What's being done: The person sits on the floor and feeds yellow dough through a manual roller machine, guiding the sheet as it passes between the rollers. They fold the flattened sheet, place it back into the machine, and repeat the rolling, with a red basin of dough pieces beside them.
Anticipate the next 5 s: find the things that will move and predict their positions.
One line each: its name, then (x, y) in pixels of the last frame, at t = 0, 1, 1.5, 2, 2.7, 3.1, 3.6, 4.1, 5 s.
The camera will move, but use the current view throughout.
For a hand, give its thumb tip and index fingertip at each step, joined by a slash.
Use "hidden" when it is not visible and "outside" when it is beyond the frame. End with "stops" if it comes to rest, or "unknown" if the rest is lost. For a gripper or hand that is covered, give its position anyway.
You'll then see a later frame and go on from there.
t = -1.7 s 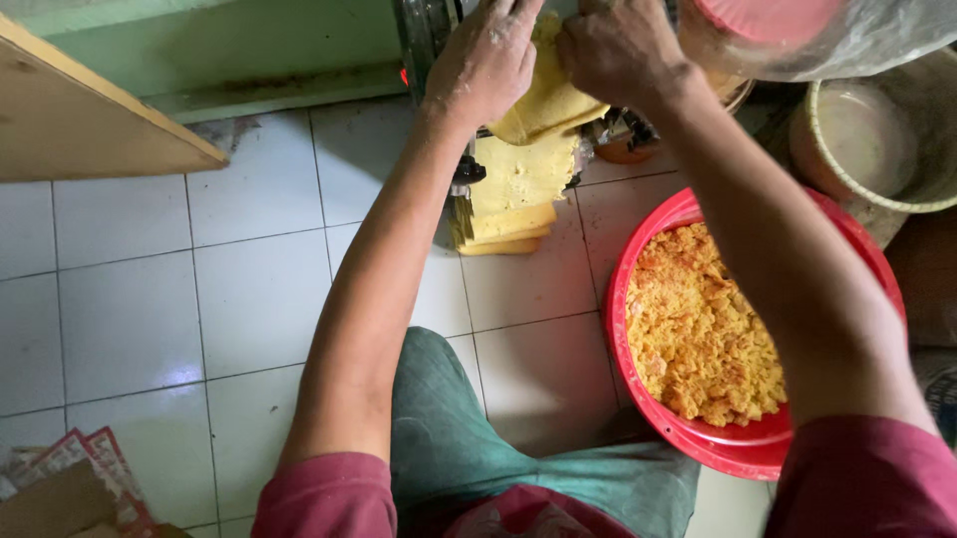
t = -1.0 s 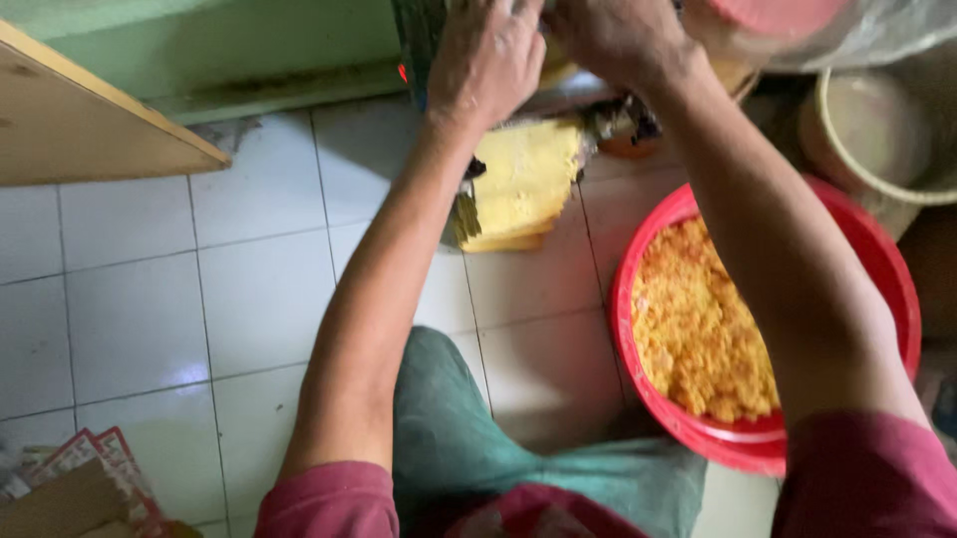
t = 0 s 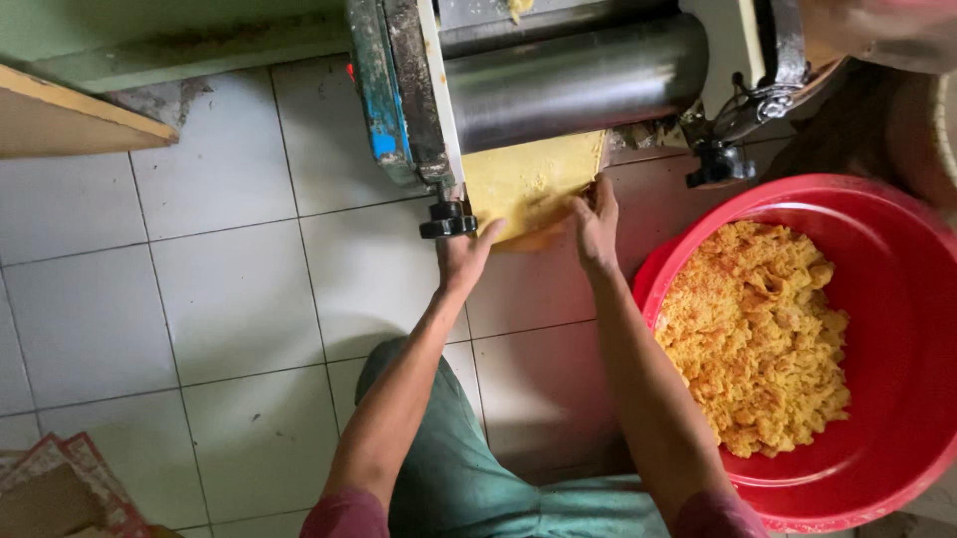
yellow dough sheet: (531, 182) (522, 300) (520, 309) (534, 310) (551, 145) (545, 144) (553, 118) (542, 138) (538, 180)
left hand: (502, 224)/(469, 199) (498, 349)/(467, 330) (484, 202)/(484, 177) (525, 269)/(519, 244) outside outside (520, 233)/(471, 204) (507, 286)/(513, 262) (529, 52)/outside
right hand: (571, 200)/(585, 173) (544, 364)/(560, 346) (534, 207)/(540, 169) (587, 259)/(590, 238) outside outside (604, 206)/(620, 178) (553, 268)/(555, 251) (614, 86)/(620, 2)

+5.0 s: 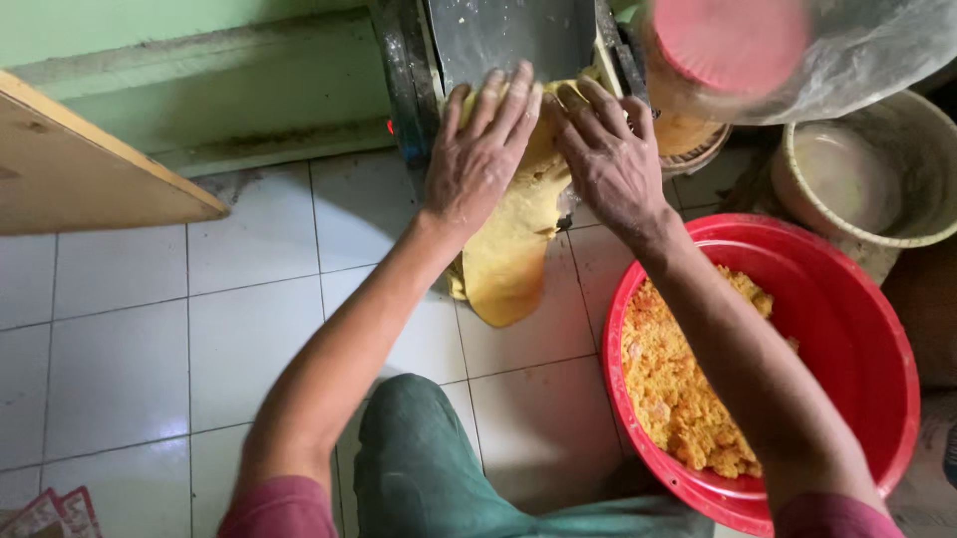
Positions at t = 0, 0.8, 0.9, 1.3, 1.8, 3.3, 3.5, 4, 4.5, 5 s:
yellow dough sheet: (516, 217) (517, 203) (518, 201) (549, 171) (533, 209) (529, 186) (521, 192) (518, 204) (515, 223) (528, 190)

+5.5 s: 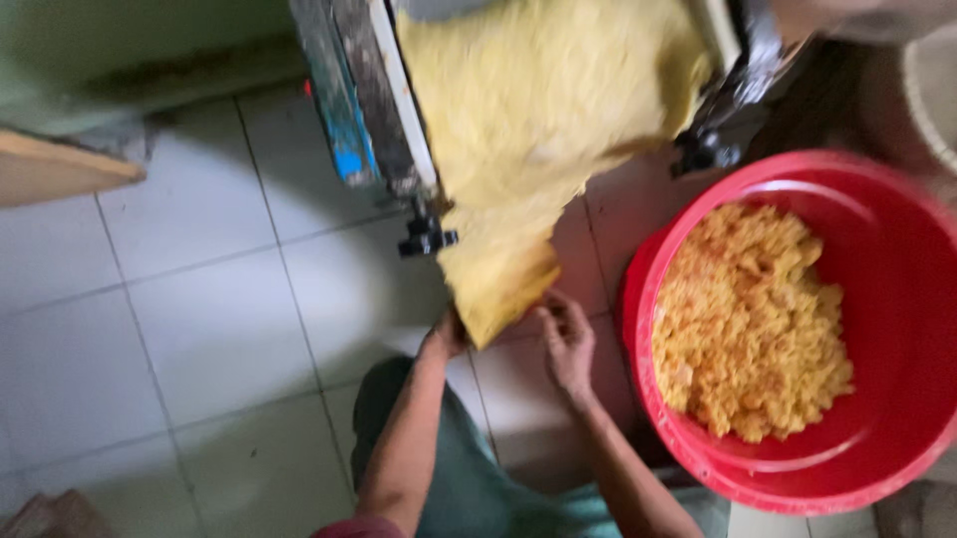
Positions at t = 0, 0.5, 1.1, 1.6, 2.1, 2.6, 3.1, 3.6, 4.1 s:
yellow dough sheet: (526, 142) (500, 193) (505, 207) (504, 221) (509, 204) (519, 153) (521, 164) (540, 161) (519, 188)
left hand: (468, 277)/(491, 274) (489, 307)/(511, 305) (495, 308)/(479, 306) (500, 334)/(508, 324) (492, 341)/(455, 318) (518, 237)/(503, 219) (481, 311)/(497, 299) (529, 319)/(509, 303) (511, 363)/(516, 349)
right hand: (540, 311)/(547, 293) (556, 296)/(522, 295) (546, 302)/(552, 275) (533, 352)/(536, 315) (538, 348)/(530, 323) (541, 215)/(548, 228) (577, 287)/(575, 291) (603, 288)/(620, 289) (595, 322)/(567, 308)

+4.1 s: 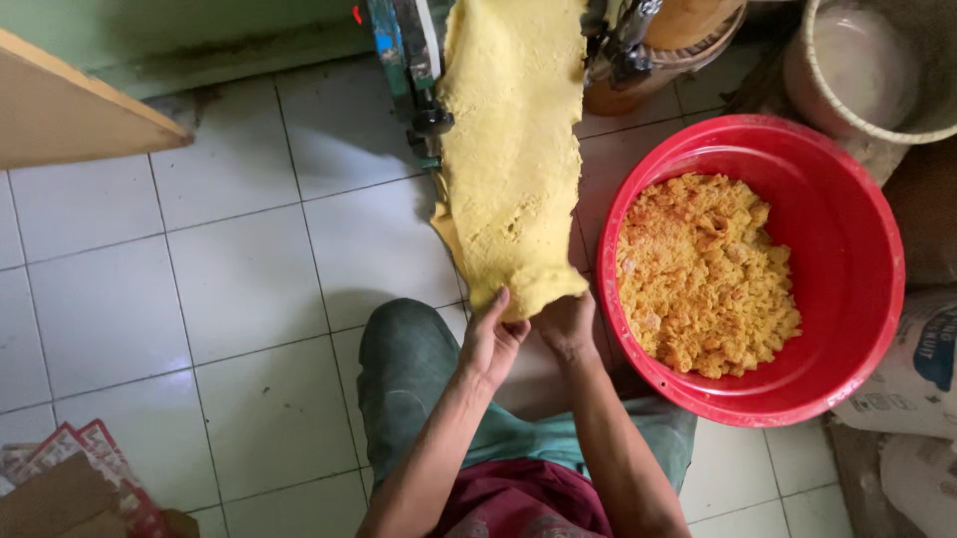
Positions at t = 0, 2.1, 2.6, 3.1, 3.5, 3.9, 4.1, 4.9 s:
yellow dough sheet: (511, 164) (498, 127) (498, 145) (497, 165) (497, 165) (497, 165) (503, 170) (505, 165)
right hand: (574, 272)/(551, 260) outside unknown

